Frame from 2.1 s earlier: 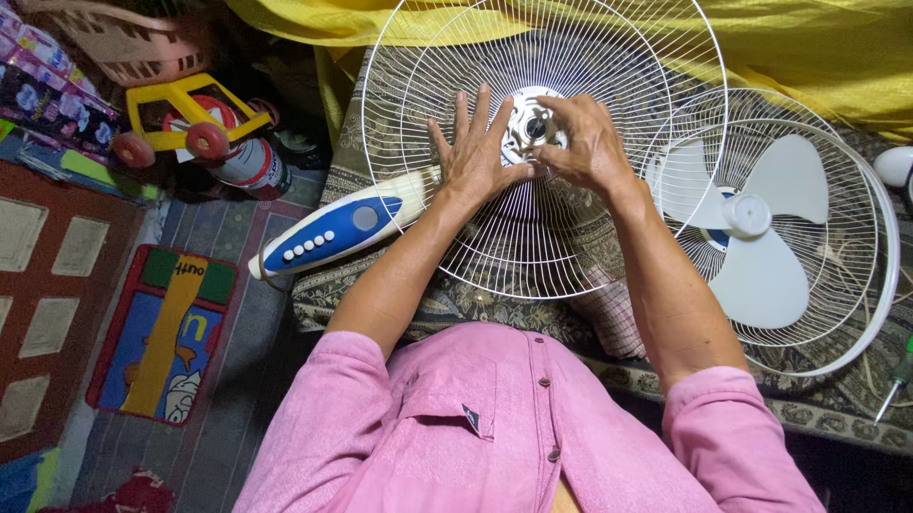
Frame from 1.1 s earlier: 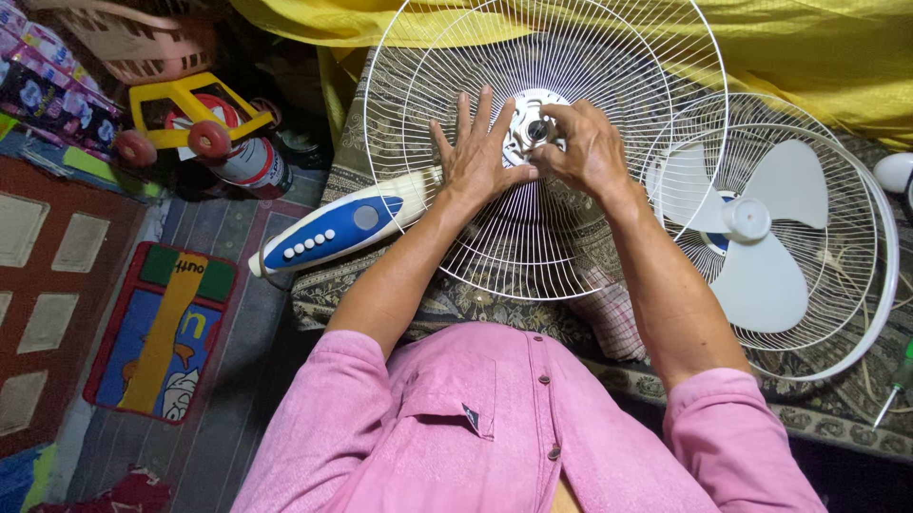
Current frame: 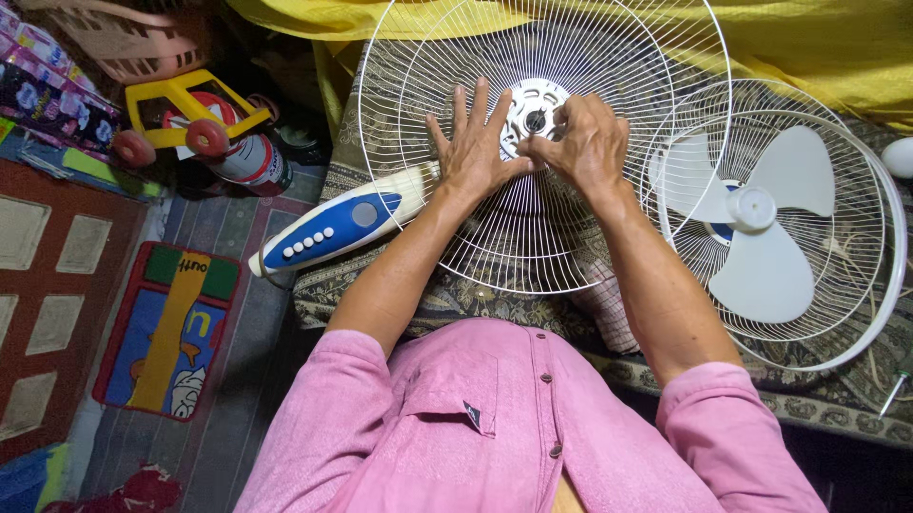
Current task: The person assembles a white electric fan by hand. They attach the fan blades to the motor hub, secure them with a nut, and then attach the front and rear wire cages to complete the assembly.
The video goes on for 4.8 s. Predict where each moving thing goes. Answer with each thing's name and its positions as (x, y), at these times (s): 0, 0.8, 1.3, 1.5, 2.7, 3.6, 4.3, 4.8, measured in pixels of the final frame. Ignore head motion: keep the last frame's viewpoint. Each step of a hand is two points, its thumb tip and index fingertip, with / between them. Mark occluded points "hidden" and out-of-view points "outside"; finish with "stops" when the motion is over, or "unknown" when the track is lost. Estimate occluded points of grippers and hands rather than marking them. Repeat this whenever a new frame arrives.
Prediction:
right hand: (528, 146)/(565, 125) (523, 135)/(559, 122) (531, 150)/(539, 112) (530, 147)/(538, 108) (537, 148)/(540, 103) (512, 137)/(551, 120) (530, 160)/(540, 111) (526, 152)/(542, 117)

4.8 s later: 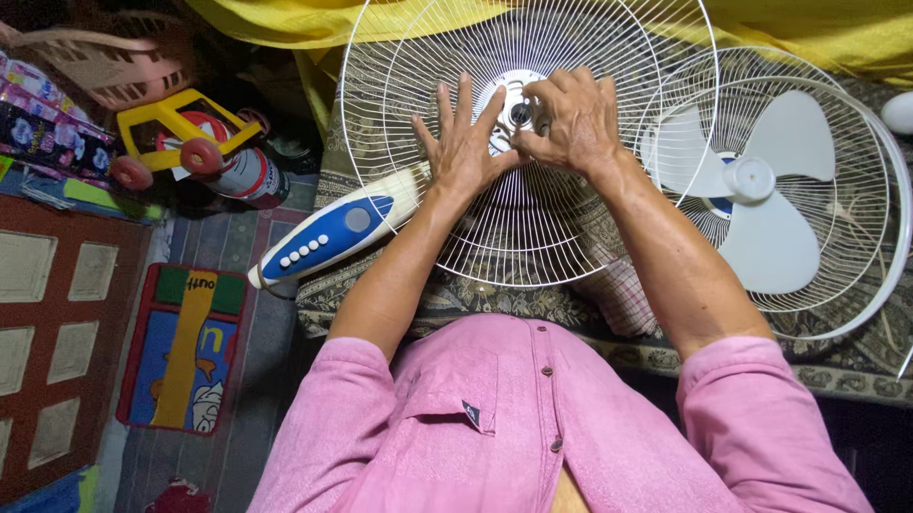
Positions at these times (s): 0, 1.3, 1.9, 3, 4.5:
white three-blade fan propeller: (750, 180) (750, 180) (750, 180) (729, 182) (814, 195)
left hand: (532, 167)/(500, 90) (531, 165)/(514, 101) (661, 217)/(681, 184) (693, 210)/(670, 210) (698, 192)/(702, 196)
right hand: (520, 136)/(534, 99) (640, 202)/(658, 183) (659, 221)/(657, 198) (737, 249)/(750, 249) (896, 271)/outside

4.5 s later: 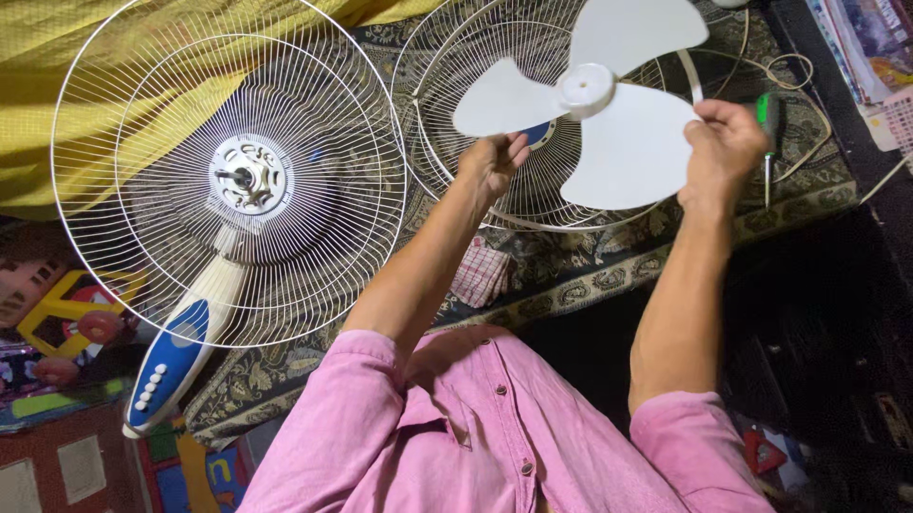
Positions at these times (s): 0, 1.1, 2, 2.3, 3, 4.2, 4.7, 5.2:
white three-blade fan propeller: (585, 90) (273, 121) (199, 158) (187, 135) (223, 159) (235, 162) (264, 159) (267, 156)
left hand: (503, 131)/(513, 131) (170, 256)/(161, 225) (81, 297)/(74, 271) outside (96, 302)/(64, 278) (87, 305)/(6, 301) (257, 218)/(178, 165) (264, 214)/(195, 168)
right hand: (690, 128)/(698, 107) (453, 162)/(456, 149) (361, 182)/(357, 166) (358, 151)/(355, 134) (344, 166)/(342, 148) (355, 167)/(355, 149) (357, 176)/(356, 155) (353, 180)/(350, 160)

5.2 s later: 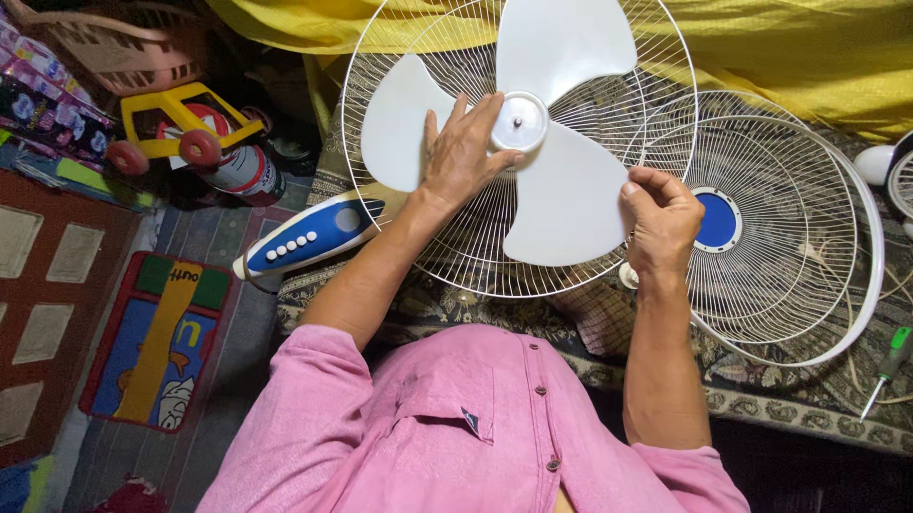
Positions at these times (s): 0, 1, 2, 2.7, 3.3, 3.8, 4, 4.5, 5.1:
white three-blade fan propeller: (518, 123) (513, 127) (511, 133) (533, 140) (592, 171) stops
left hand: (521, 165)/(503, 99) (516, 138)/(517, 128) (516, 142)/(515, 138) (544, 153)/(543, 121) (634, 223)/(639, 194) (723, 353)/(758, 339) (688, 345)/(708, 327) (649, 313)/(656, 283) (652, 313)/(658, 284)
right hand: (627, 185)/(635, 170) (569, 211)/(577, 193) (581, 201)/(578, 187) (632, 236)/(639, 211) (713, 293)/(717, 274) (746, 334)/(746, 319) (721, 338)/(717, 322) (664, 318)/(671, 303) (660, 315)/(663, 294)

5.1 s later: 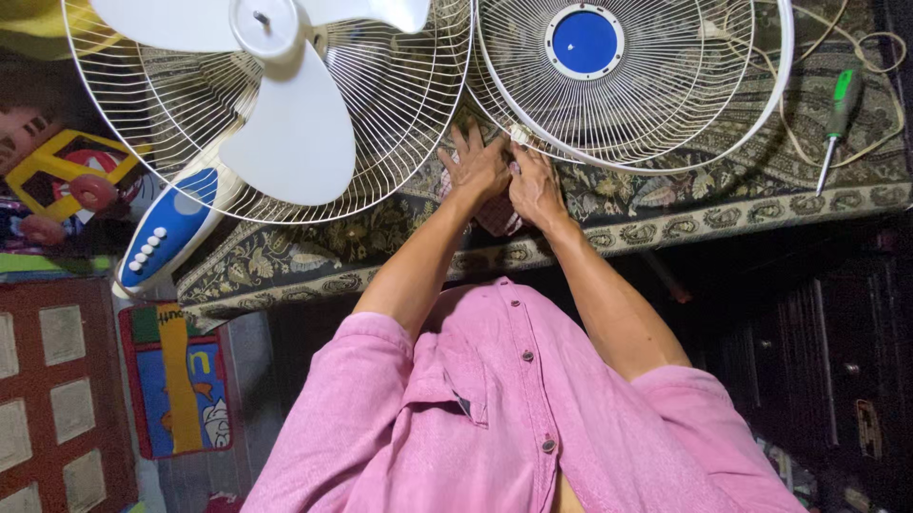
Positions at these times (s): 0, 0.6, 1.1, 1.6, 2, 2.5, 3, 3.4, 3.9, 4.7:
white three-blade fan propeller: (265, 24) (265, 24) (265, 24) (265, 24) (265, 24) outside outside outside stops
small white blade cap nut: (519, 135) (501, 153) (89, 258) outside outside outside outside outside outside outside
left hand: (504, 169)/(506, 130) (500, 161)/(499, 142) (447, 169)/(433, 130) (273, 111)/(259, 69) (215, 16)/outside (273, 21)/outside (262, 6)/outside (255, 3)/outside stops
right hand: (517, 166)/(517, 139) (524, 182)/(522, 156) (474, 158)/(486, 123) (282, 106)/(276, 51) (213, 8)/outside outside outside outside outside outside

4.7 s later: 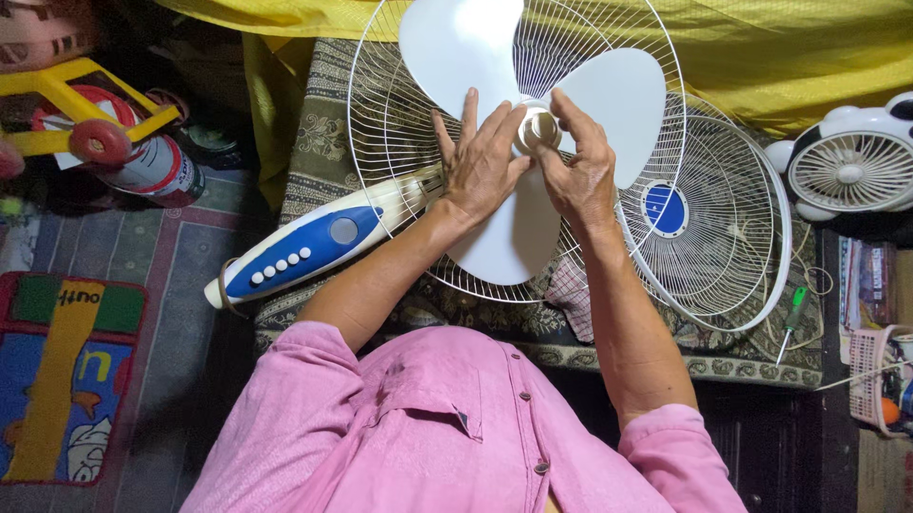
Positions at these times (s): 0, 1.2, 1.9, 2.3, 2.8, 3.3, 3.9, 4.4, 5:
right hand: (534, 145)/(557, 94) (540, 148)/(583, 90) (539, 146)/(585, 88) (543, 149)/(583, 91) (539, 151)/(581, 94) (539, 145)/(575, 90) (540, 148)/(572, 89) (537, 144)/(576, 95) (552, 147)/(597, 96)

